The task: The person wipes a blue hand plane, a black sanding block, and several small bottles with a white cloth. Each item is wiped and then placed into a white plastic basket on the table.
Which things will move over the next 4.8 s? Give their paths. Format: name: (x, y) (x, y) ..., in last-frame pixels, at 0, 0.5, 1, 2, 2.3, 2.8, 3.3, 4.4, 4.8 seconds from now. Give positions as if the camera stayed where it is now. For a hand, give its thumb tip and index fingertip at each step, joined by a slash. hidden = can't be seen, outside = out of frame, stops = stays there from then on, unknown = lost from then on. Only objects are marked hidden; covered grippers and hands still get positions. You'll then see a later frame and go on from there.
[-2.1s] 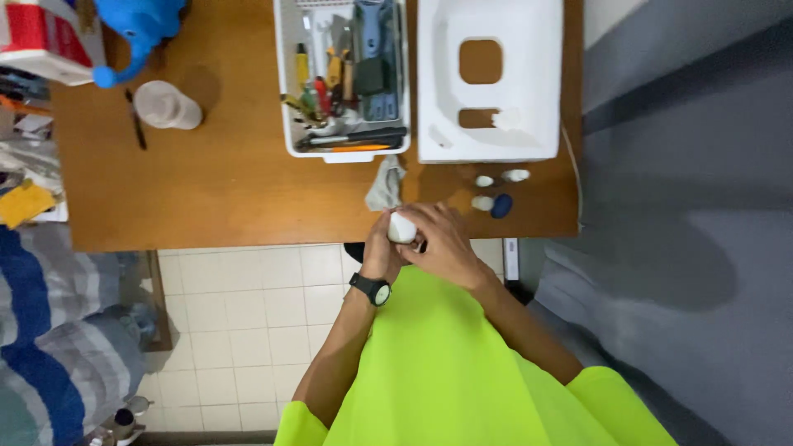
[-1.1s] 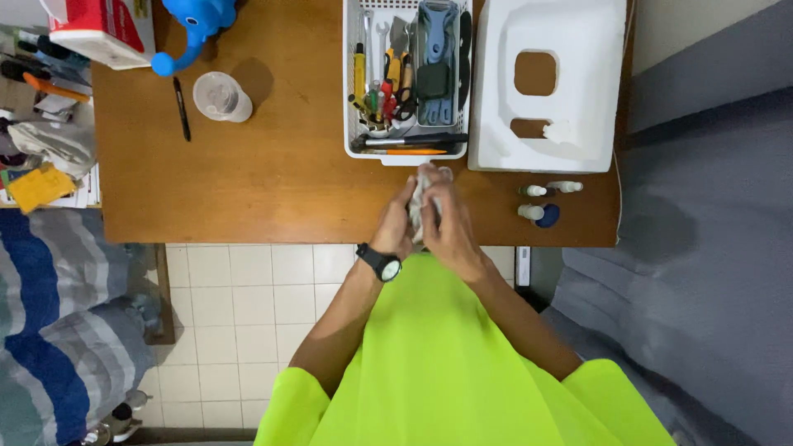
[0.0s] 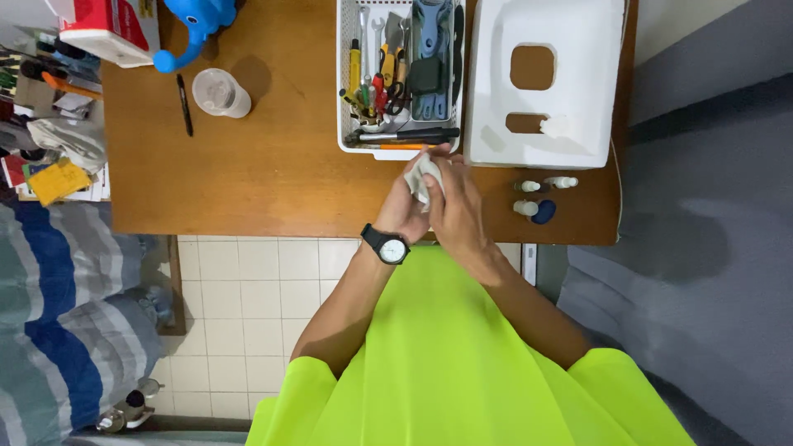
small white rounded container: hidden hidden hidden hidden (428, 183) (428, 186) (415, 180) (412, 185) (422, 181)
white cloth: (423, 178) (422, 179) (417, 176) (422, 172) (439, 159) (440, 170) (434, 167) (430, 166) (439, 159)
left hand: (429, 148)/(450, 144) (406, 154)/(426, 144) (406, 157)/(424, 146) (399, 159)/(420, 153) (434, 168)/(434, 159) (429, 180)/(429, 176) (418, 182)/(413, 173) (412, 180)/(405, 177) (428, 178)/(417, 171)
right hand: (425, 179)/(427, 157) (415, 188)/(420, 159) (415, 195)/(417, 164) (420, 182)/(433, 153) (437, 167)/(440, 157) (437, 181)/(441, 159) (427, 184)/(446, 186) (435, 187)/(432, 182) (445, 180)/(440, 157)

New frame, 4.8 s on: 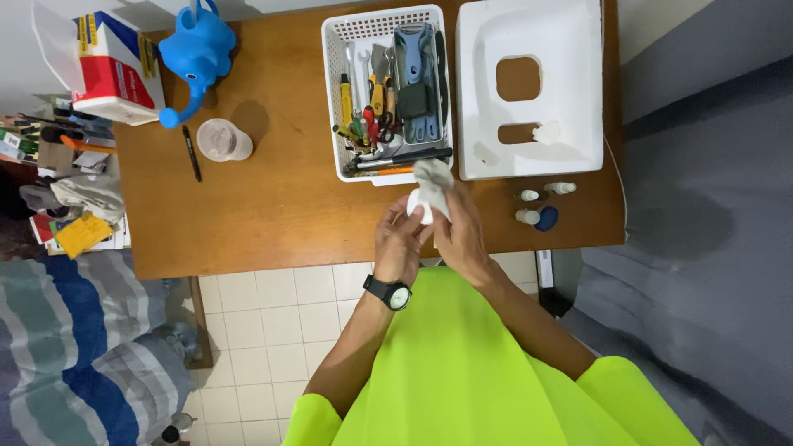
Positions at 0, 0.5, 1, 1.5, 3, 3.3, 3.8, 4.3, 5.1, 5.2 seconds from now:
small white rounded container: (419, 207) (416, 205) (420, 208) hidden (418, 206) (411, 207) (414, 214) (422, 218) (396, 211) (403, 207)
white cloth: (432, 185) (437, 183) (440, 184) (423, 197) (439, 193) (425, 192) (429, 200) (429, 199) (407, 207) (421, 201)
left hand: (423, 204)/(414, 197) (427, 207)/(411, 190) (435, 212)/(419, 192) (427, 214)/(419, 199) (428, 209)/(414, 198) (422, 215)/(412, 205) (414, 212)/(410, 204) (430, 220)/(420, 205) (406, 218)/(403, 206) (403, 216)/(404, 208)
right hand: (440, 204)/(433, 183) (436, 207)/(434, 178) (436, 190)/(432, 189) (427, 211)/(427, 181) (440, 200)/(429, 210) (434, 213)/(425, 190) (427, 213)/(426, 204) (426, 196)/(421, 201) (412, 235)/(398, 205) (426, 226)/(423, 190)

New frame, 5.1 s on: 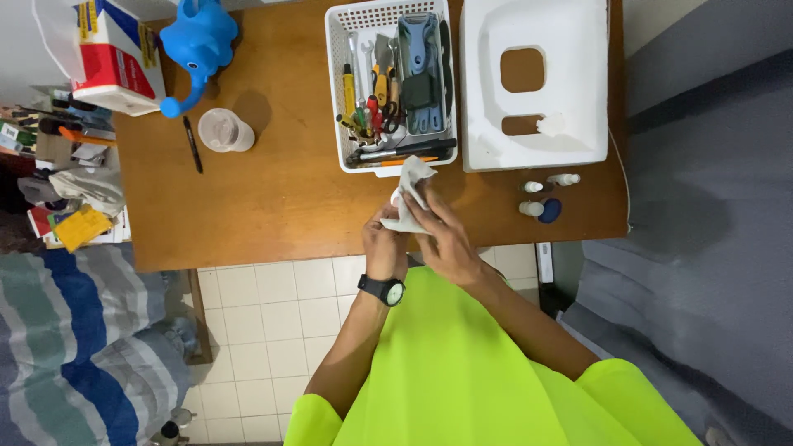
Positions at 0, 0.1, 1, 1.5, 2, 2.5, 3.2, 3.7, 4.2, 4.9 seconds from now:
small white rounded container: (399, 201) (406, 196) (404, 174) (403, 200) (405, 199) (444, 167) (425, 122) stops
white cloth: (410, 196) (425, 189) (440, 189) (431, 175) (415, 192) stops
left hand: (408, 208)/(405, 196) (406, 205)/(407, 198) (388, 174)/(399, 174) (392, 197)/(396, 196) (402, 193)/(398, 194) (432, 164)/(431, 162) (406, 173)/(403, 158) (400, 175)/(399, 161) (405, 177)/(403, 165) (462, 192)/(463, 185)
right hand: (416, 224)/(402, 192) (429, 215)/(427, 177) (430, 192)/(421, 205) (432, 185)/(426, 204) (422, 202)/(423, 180) (441, 177)/(450, 146) (415, 122)/(430, 109) (413, 122)/(426, 107) (422, 121)/(425, 115) (558, 178)/(557, 168)

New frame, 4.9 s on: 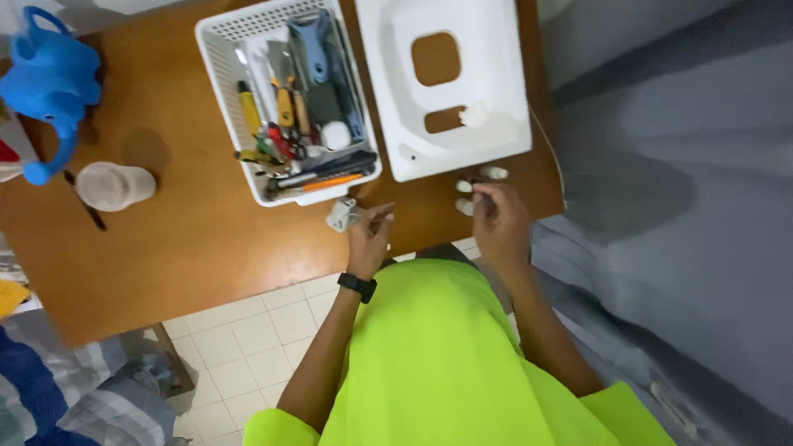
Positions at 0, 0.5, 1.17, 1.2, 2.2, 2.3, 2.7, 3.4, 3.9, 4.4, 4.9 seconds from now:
white cloth: (343, 214) (343, 214) (343, 214) (343, 214) (333, 224) (316, 253) (303, 271) (336, 242) (314, 277) (323, 247) (324, 257)
small jar with dark blue lid: (486, 207) (486, 207) (485, 229) (481, 233) (303, 266) (303, 266) (308, 266) (319, 266) (317, 250) (318, 272) (315, 264)
left hand: (390, 213)/(392, 204) (456, 228)/(447, 204) (436, 231)/(429, 221) (433, 231)/(427, 222) (291, 249)/(303, 247) (294, 242)/(306, 240) (331, 240)/(330, 235) (309, 241)/(328, 248) (311, 236)/(327, 232) (289, 241)/(334, 248) (300, 233)/(326, 238)
right hand: (479, 196)/(475, 187) (495, 227)/(498, 196) (477, 242)/(481, 210) (476, 246)/(479, 213) (334, 233)/(336, 231) (321, 265)/(318, 264) (309, 281)/(306, 275) (344, 246)/(340, 247) (320, 276)/(312, 270) (332, 253)/(323, 240) (330, 265)/(322, 249)

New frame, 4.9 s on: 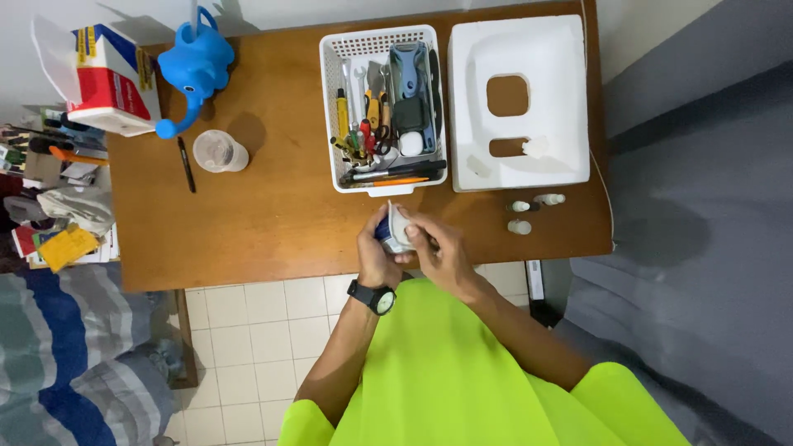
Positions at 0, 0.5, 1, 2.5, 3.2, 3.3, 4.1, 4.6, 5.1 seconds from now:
white cloth: (400, 227) (389, 244) (387, 247) (389, 223) (395, 212) (398, 213) (373, 220) (404, 224) (408, 210)
left hand: (383, 203)/(402, 214) (364, 209)/(394, 223) (366, 211)/(399, 234) (380, 204)/(392, 210) (383, 220)/(390, 228) (380, 214)/(384, 221) (368, 204)/(390, 209) (395, 192)/(415, 197) (392, 183)/(418, 186)
right hand: (410, 228)/(405, 214) (396, 239)/(383, 229) (396, 244)/(384, 228) (391, 241)/(387, 205) (406, 222)/(397, 207) (399, 226)/(398, 201) (380, 237)/(368, 219) (401, 225)/(397, 221) (407, 222)/(406, 196)

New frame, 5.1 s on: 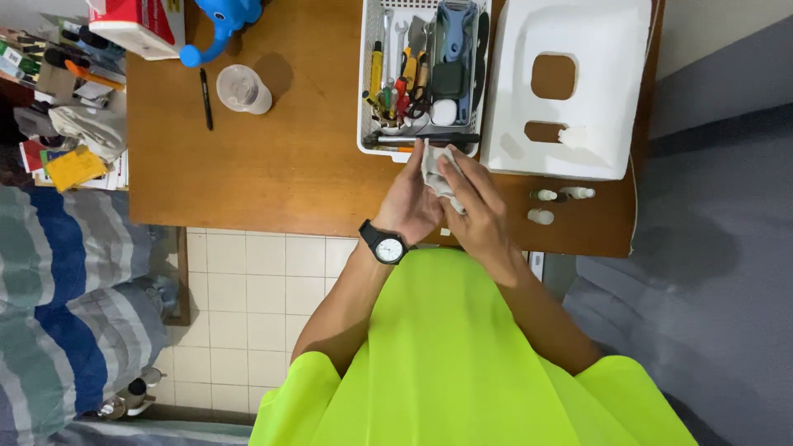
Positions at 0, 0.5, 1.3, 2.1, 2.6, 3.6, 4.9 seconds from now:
white cloth: (440, 175) (430, 181) (445, 181) (430, 177) (449, 171) (432, 170) (424, 179)
small jar with dark blue lid: hidden hidden hidden (419, 175) (436, 194) hidden (405, 173)
left hand: (424, 145)/(450, 153) (421, 156)/(446, 173) (446, 142)/(459, 164) (416, 142)/(432, 163) (429, 157)/(446, 148) (425, 150)/(444, 154) (388, 153)/(420, 154)
right hand: (437, 187)/(442, 159) (434, 204)/(419, 192) (465, 153)/(448, 148) (440, 185)/(432, 162) (446, 167)/(442, 165) (438, 180)/(431, 153) (442, 200)/(419, 184)

